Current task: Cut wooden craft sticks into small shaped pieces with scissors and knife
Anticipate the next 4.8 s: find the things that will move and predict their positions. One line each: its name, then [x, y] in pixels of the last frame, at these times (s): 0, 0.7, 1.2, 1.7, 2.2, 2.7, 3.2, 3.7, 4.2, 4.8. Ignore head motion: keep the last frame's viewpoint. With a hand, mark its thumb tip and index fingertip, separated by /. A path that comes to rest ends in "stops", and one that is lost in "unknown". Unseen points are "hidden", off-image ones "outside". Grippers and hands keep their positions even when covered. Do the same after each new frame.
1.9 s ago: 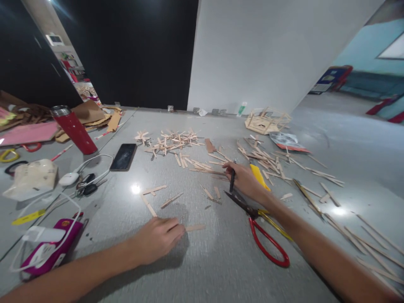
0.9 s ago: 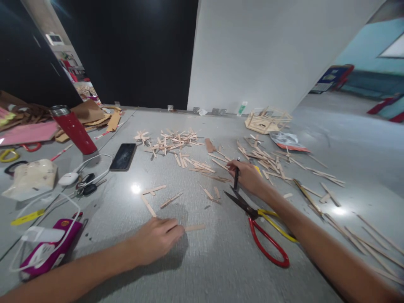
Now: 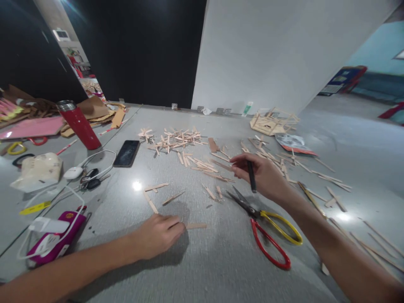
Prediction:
black pen: [251, 176] [250, 210] [229, 228] [226, 228] [226, 228] [226, 231] [245, 210] [228, 230] stops
left hand: [181, 231]/[180, 234] [183, 242]/[183, 244] [190, 265]/[197, 244] [189, 269]/[194, 247] [190, 273]/[193, 248] [189, 271]/[194, 247] [189, 272]/[194, 248] [188, 270]/[194, 246] stops
right hand: [227, 167]/[229, 165] [205, 212]/[218, 223] [193, 223]/[205, 232] [192, 220]/[206, 237] [193, 220]/[206, 239] [194, 222]/[208, 240] [209, 197]/[219, 217] [195, 221]/[208, 239] stops

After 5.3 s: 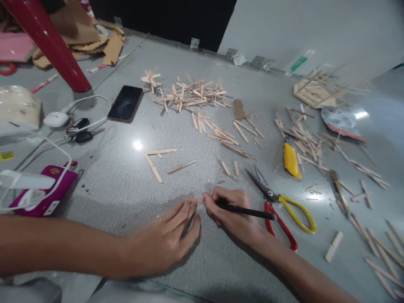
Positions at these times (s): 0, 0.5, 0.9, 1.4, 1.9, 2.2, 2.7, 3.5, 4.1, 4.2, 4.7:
black pen: [241, 210] [245, 211] [247, 210] [245, 208] [245, 208] [246, 205] [241, 203] [243, 203] [239, 203] stops
right hand: [203, 195]/[216, 216] [204, 194]/[216, 216] [206, 192]/[216, 213] [205, 191]/[215, 212] [206, 193]/[216, 214] [205, 192]/[217, 212] [201, 190]/[215, 209] [204, 189]/[215, 213] [199, 189]/[213, 209] stops

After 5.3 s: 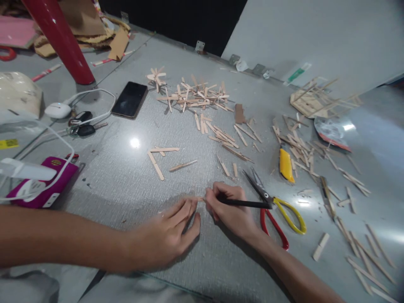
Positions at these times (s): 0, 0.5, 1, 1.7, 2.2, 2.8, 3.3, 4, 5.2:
black pen: [239, 203] [237, 203] [238, 207] [236, 204] [238, 205] [235, 204] [235, 203] [242, 201] [243, 213]
flat wooden craft stick: [199, 199] [199, 199] [200, 199] [199, 199] [199, 200] [198, 199] [198, 200] [199, 199] [196, 190]
left hand: [188, 234]/[198, 217] [188, 234]/[199, 217] [187, 234]/[198, 217] [189, 234]/[199, 217] [189, 234]/[198, 216] [188, 234]/[199, 217] [188, 235]/[198, 218] [187, 235]/[198, 218] [169, 194]/[183, 186]
right hand: [204, 189]/[216, 209] [200, 189]/[211, 208] [203, 190]/[216, 210] [198, 190]/[211, 208] [201, 189]/[213, 209] [199, 190]/[213, 210] [199, 190]/[213, 211] [204, 187]/[217, 208] [217, 185]/[215, 182]

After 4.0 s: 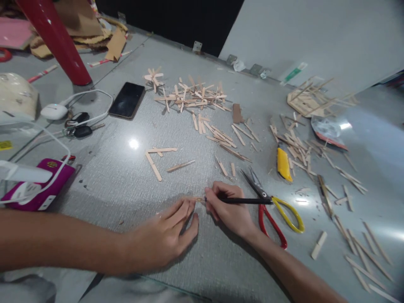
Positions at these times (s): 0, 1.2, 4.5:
black pen: [240, 200] [240, 212] [242, 193]
flat wooden craft stick: [198, 199] [194, 190] [215, 188]
left hand: [186, 235]/[196, 218] [167, 194]/[181, 186] [204, 190]/[196, 204]
right hand: [202, 187]/[215, 207] [215, 184]/[213, 182] unknown

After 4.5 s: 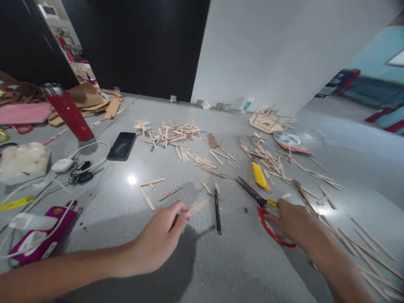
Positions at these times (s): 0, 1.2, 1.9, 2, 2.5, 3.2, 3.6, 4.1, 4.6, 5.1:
flat wooden craft stick: [198, 208] [197, 225] [196, 226] [196, 227] [196, 229] [195, 228] [194, 228] [196, 223] [192, 225] [191, 227]
slim gold utility knife: [305, 197] [305, 197] [305, 197] [305, 197] [305, 197] [305, 197] [305, 197] [287, 199] [265, 201] [241, 204]
left hand: [188, 211]/[185, 226] [187, 222]/[181, 238] [188, 227]/[182, 240] [188, 227]/[182, 240] [187, 227]/[183, 241] [186, 226]/[181, 240] [187, 227]/[182, 241] [185, 224]/[180, 239] [186, 221]/[185, 230] [186, 216]/[182, 228]

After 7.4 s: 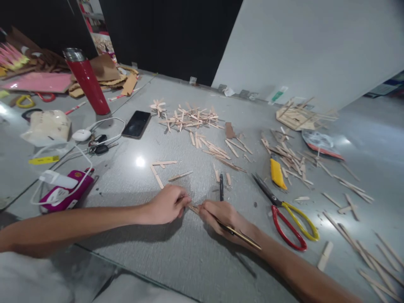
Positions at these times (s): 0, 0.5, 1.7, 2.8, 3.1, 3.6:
flat wooden craft stick: [193, 208] [193, 195] [196, 193] [198, 198] [198, 197] [195, 195]
slim gold utility knife: [230, 230] [219, 238] [231, 200] [210, 202] [209, 202] [205, 200]
left hand: [191, 199]/[181, 215] [189, 184]/[182, 198] [188, 185]/[180, 196] [191, 192]/[182, 201] stops
right hand: [202, 212]/[207, 225] [201, 209]/[193, 211] [223, 206]/[213, 183] [218, 206]/[209, 209] [219, 207]/[209, 210] [214, 202]/[207, 202]

